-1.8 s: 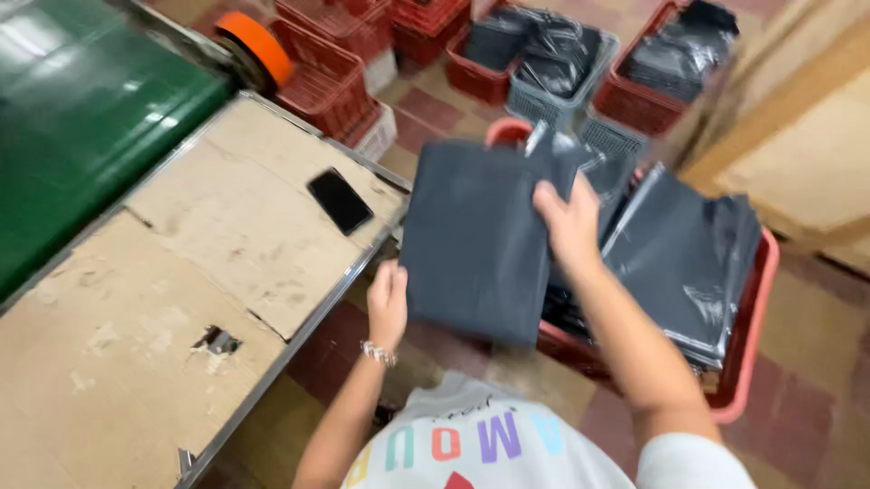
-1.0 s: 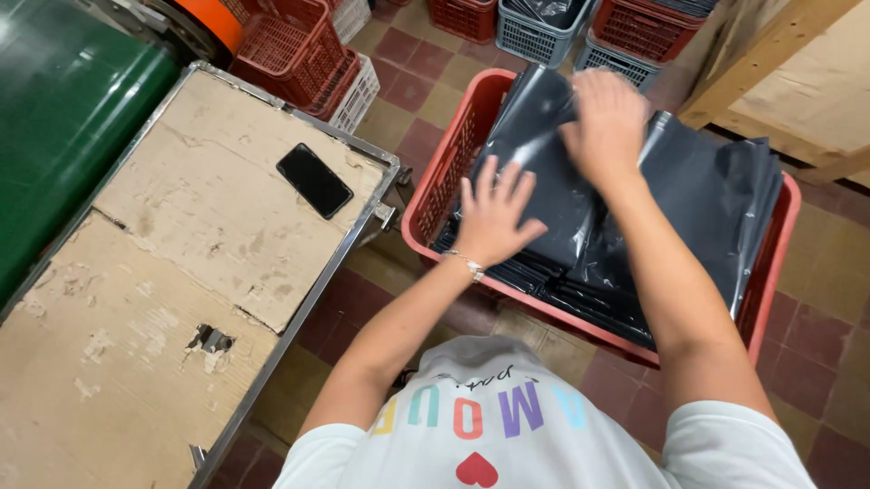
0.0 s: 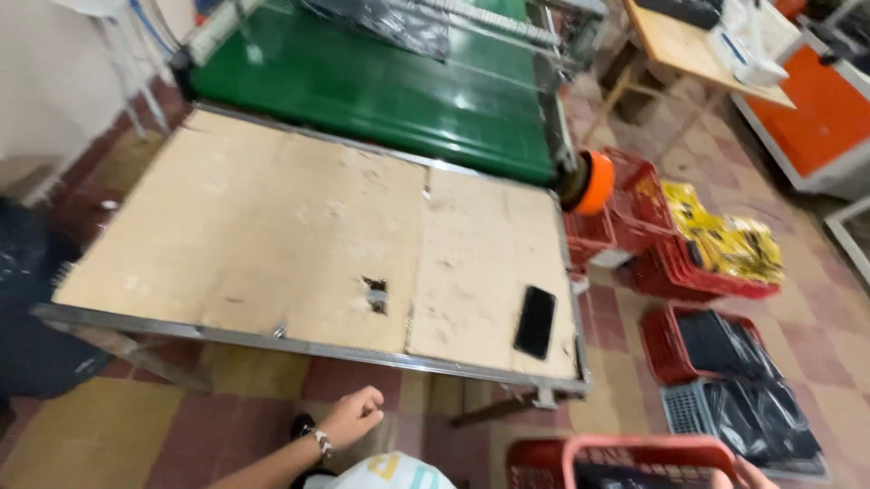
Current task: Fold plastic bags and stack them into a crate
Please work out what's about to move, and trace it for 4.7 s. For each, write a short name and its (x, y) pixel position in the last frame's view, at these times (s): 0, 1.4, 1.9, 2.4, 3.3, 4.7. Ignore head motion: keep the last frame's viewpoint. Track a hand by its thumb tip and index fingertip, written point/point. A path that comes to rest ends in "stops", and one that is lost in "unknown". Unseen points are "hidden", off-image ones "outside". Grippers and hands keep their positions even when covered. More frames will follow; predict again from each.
dark grey plastic bag bundle: (387, 22) (387, 22) (387, 22) (387, 22) (387, 22) (313, 168)
right hand: (720, 464)/(728, 452) (407, 256)/(425, 241) (407, 257)/(425, 244) (409, 257)/(427, 241) (406, 259)/(423, 240) (454, 229)/(451, 224)

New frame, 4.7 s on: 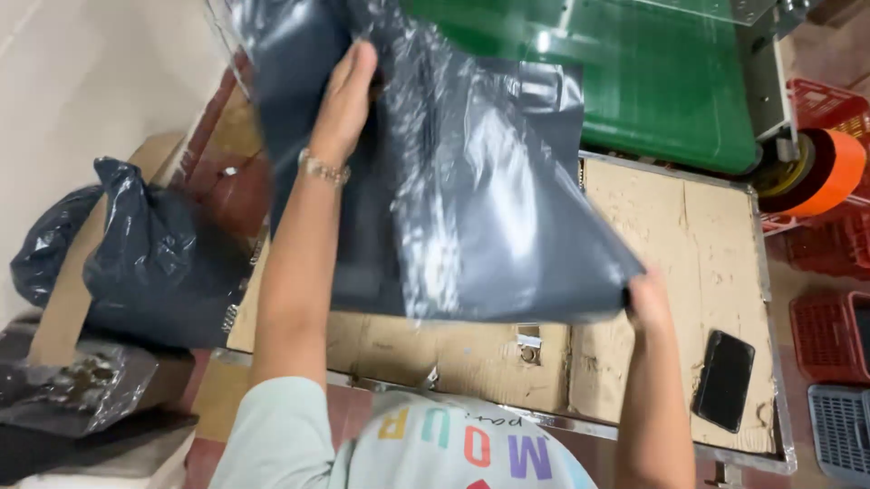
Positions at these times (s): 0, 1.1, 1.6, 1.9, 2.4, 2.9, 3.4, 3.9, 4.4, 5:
dark grey plastic bag bundle: (442, 183) (487, 224) (490, 216) (495, 188) (491, 157) (484, 169) (503, 176) (499, 180) (487, 191) (459, 251)
left hand: (373, 109)/(358, 90) (307, 315)/(298, 309) (411, 339)/(393, 298) (446, 285)/(443, 248) (450, 225)/(450, 191) (448, 213)/(451, 185) (374, 175)/(367, 160) (426, 172)/(424, 150) (347, 151)/(346, 142) (333, 312)/(332, 302)
right hand: (621, 276)/(615, 265) (584, 333)/(590, 330) (502, 346)/(517, 310) (468, 302)/(476, 268) (503, 192)/(518, 167) (550, 153)/(561, 142) (569, 210)/(566, 204) (483, 179)/(490, 156) (561, 183)/(568, 173) (560, 334)/(564, 324)

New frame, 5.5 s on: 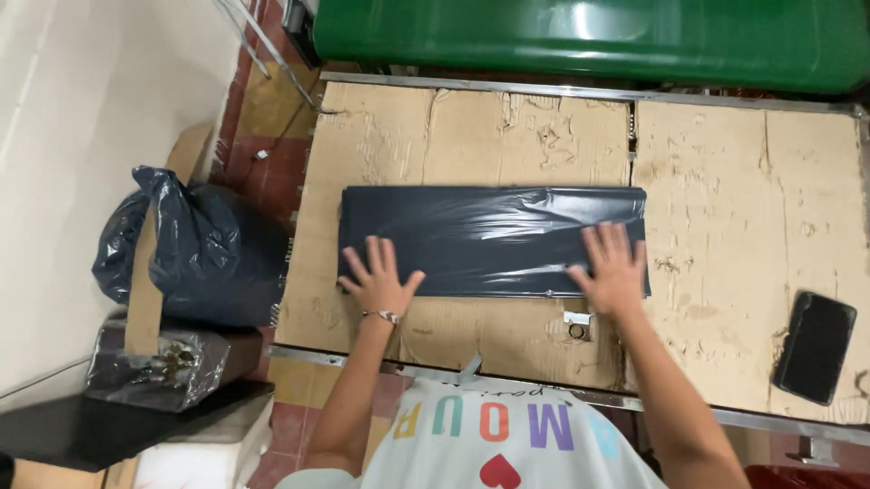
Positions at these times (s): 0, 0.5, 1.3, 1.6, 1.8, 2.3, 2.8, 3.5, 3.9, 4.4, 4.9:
dark grey plastic bag bundle: (492, 242) (495, 246) (522, 279) (552, 259) (553, 263) (620, 318) outside outside outside outside outside
left hand: (425, 278)/(392, 243) (456, 239)/(438, 197) (474, 266)/(479, 279) (479, 252)/(471, 253) (492, 241)/(479, 244) (614, 292)/(608, 275) outside outside outside outside outside
right hand: (560, 270)/(578, 229) (545, 222)/(564, 185) (500, 341)/(502, 339) (547, 323)/(551, 315) (555, 335)/(566, 331) (608, 385)/(635, 366) outside outside outside outside outside

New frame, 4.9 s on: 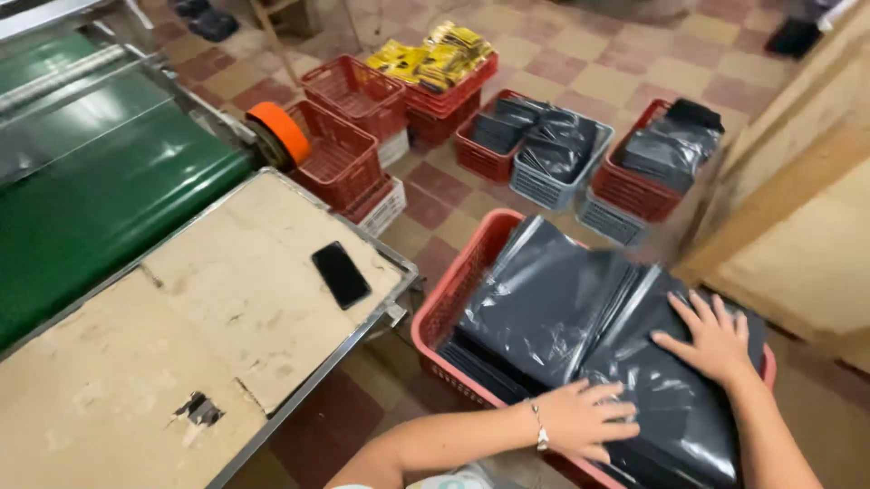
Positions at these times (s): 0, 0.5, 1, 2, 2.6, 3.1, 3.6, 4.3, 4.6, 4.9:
left hand: (606, 455)/(632, 424) (330, 448)/(337, 443) outside (66, 480)/(70, 487) (65, 477)/(66, 486) (72, 480)/outside (77, 480)/outside (72, 483)/outside (80, 462)/(80, 463) (80, 387)/(82, 389)
right hand: (655, 334)/(671, 293) (435, 295)/(425, 252) (185, 360)/(188, 335) (206, 355)/(208, 327) (202, 356)/(201, 330) (192, 357)/(194, 332) (191, 360)/(193, 334) (190, 363)/(193, 337) (196, 365)/(199, 340) (200, 365)/(201, 342)

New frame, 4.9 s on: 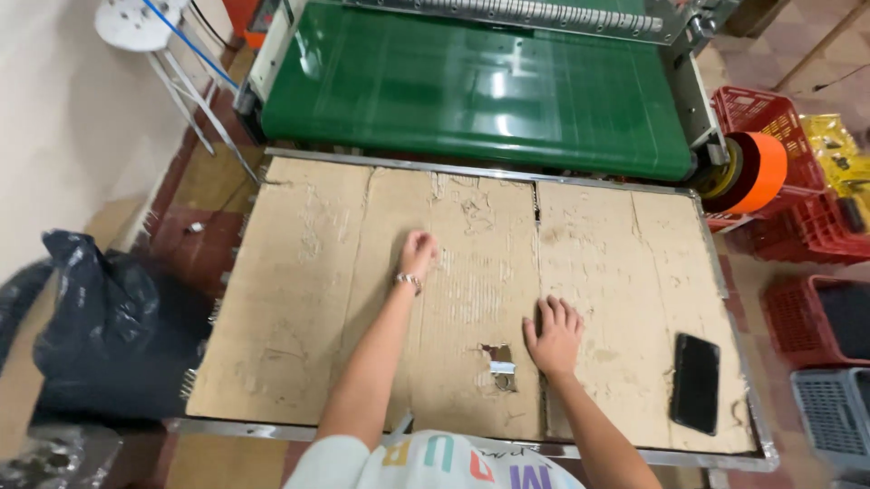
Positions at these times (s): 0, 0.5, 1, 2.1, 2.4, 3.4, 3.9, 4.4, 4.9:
dark grey plastic bag bundle: outside outside outside (432, 264) (428, 274) (430, 288) (449, 291) (483, 365) (467, 231)
left hand: (434, 238)/(431, 237) (436, 181)/(443, 188) (417, 161)/(432, 168) (430, 435)/(435, 437) (457, 380)/(430, 339) (469, 422)/(473, 416) (299, 406)/(305, 388) outside (326, 223)/(301, 196)
right hand: (526, 322)/(540, 303) (529, 321)/(543, 302) (527, 321)/(541, 302) (547, 311)/(570, 290) (549, 320)/(550, 319) (538, 351)/(556, 325) (577, 313)/(580, 293) (736, 452)/(714, 452) (605, 275)/(628, 257)

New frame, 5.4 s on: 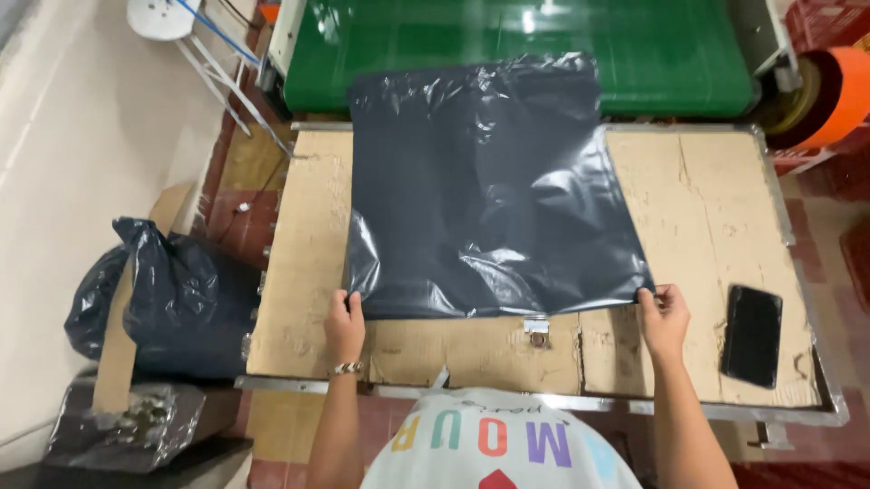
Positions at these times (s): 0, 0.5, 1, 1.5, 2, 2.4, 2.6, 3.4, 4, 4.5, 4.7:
dark grey plastic bag bundle: (487, 193) (484, 235) (484, 235) (482, 246) (493, 245) (493, 269) (485, 275) (486, 281) (486, 248) (484, 260) (483, 259)
left hand: (355, 295)/(349, 296) (344, 353)/(336, 349) (458, 262)/(453, 237) (487, 238)/(490, 207) (491, 218)/(493, 190) (404, 209)/(401, 190) (346, 219)/(350, 193) (365, 190)/(366, 187) (345, 274)/(350, 267) (463, 294)/(456, 263) (444, 288)/(424, 250)
right hand: (641, 292)/(647, 296) (635, 360)/(650, 355) (515, 304)/(508, 274) (565, 152)/(603, 127) (577, 156)/(582, 144) (590, 211)/(590, 201) (600, 219)/(592, 209) (585, 198)/(581, 179) (621, 278)/(618, 275) (480, 294)/(482, 262) (510, 285)/(519, 244)

